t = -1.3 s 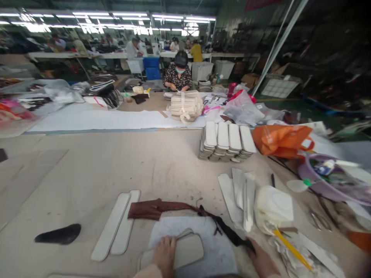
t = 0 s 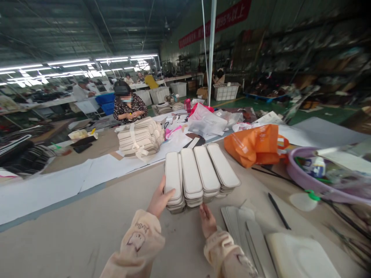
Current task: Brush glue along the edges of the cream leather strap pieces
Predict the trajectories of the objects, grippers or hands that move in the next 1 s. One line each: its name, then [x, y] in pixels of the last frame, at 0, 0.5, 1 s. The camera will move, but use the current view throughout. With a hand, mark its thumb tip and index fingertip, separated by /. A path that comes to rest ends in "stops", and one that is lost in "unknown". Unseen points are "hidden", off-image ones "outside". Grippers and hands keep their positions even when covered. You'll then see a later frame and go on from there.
left hand: [174, 188]/[165, 176] [156, 181]/[156, 179] [180, 185]/[175, 173]

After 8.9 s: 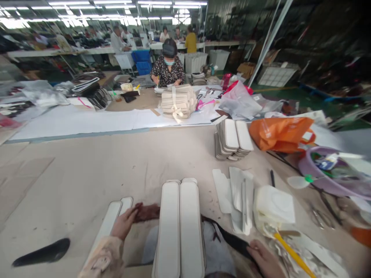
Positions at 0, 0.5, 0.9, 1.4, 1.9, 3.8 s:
knotted brown and black fabric strip: [203, 219] [192, 248] [168, 184] [159, 197] [167, 212] [169, 216]
left hand: [138, 210]/[140, 209] [148, 233]/[157, 237] [156, 205]/[163, 210] [157, 203]/[166, 195] [172, 242]/[176, 199] [144, 222]/[150, 221]
right hand: [247, 247]/[250, 255] [245, 251]/[233, 239] [159, 136]/[156, 123] [168, 209]/[159, 205] [155, 230]/[155, 231] [195, 210]/[196, 220]

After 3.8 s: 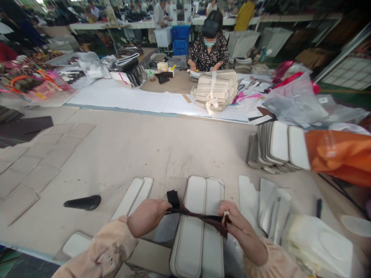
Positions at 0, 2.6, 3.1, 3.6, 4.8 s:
knotted brown and black fabric strip: [197, 215] hidden [235, 229] [205, 246] [206, 230]

